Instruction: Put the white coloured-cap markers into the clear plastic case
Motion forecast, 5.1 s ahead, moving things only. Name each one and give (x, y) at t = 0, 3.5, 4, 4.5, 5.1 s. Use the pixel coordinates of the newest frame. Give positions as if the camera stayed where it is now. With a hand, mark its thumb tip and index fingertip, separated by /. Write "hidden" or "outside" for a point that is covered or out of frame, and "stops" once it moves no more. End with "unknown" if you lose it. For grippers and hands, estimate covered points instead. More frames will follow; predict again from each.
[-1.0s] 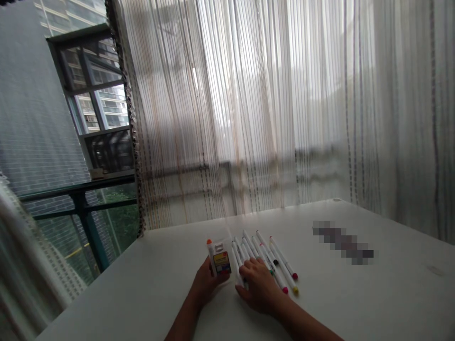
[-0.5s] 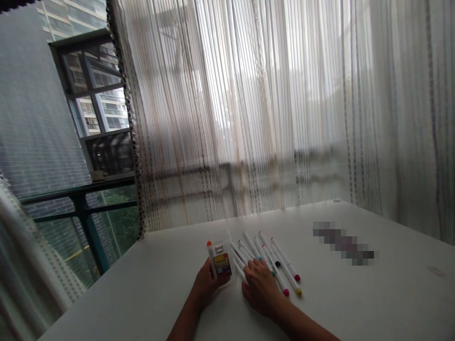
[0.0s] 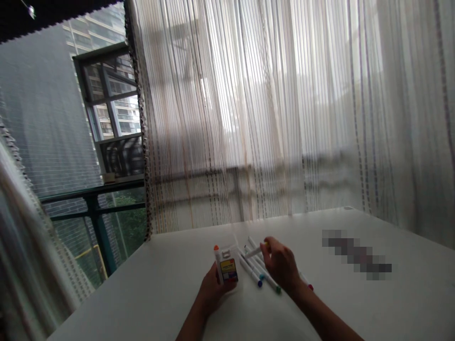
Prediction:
white marker with yellow cap: (257, 251) hidden (224, 259) stops
right hand: (263, 241)/(262, 246) (264, 275)/(266, 282) (262, 276)/(266, 283) (262, 276)/(266, 284) (264, 274)/(265, 280)

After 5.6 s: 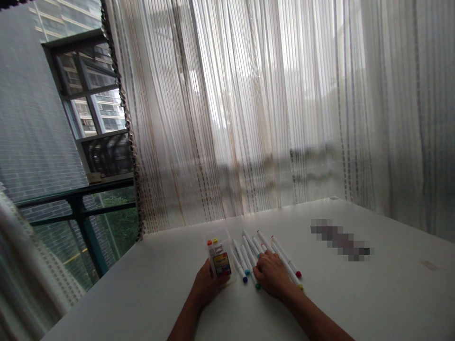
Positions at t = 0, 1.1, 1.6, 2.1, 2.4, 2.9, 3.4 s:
right hand: (256, 265)/(257, 271) (252, 267)/(257, 273) (241, 279)/(242, 275) (243, 275)/(244, 273) (245, 272)/(245, 270) (245, 269)/(245, 269) (244, 266)/(246, 269)

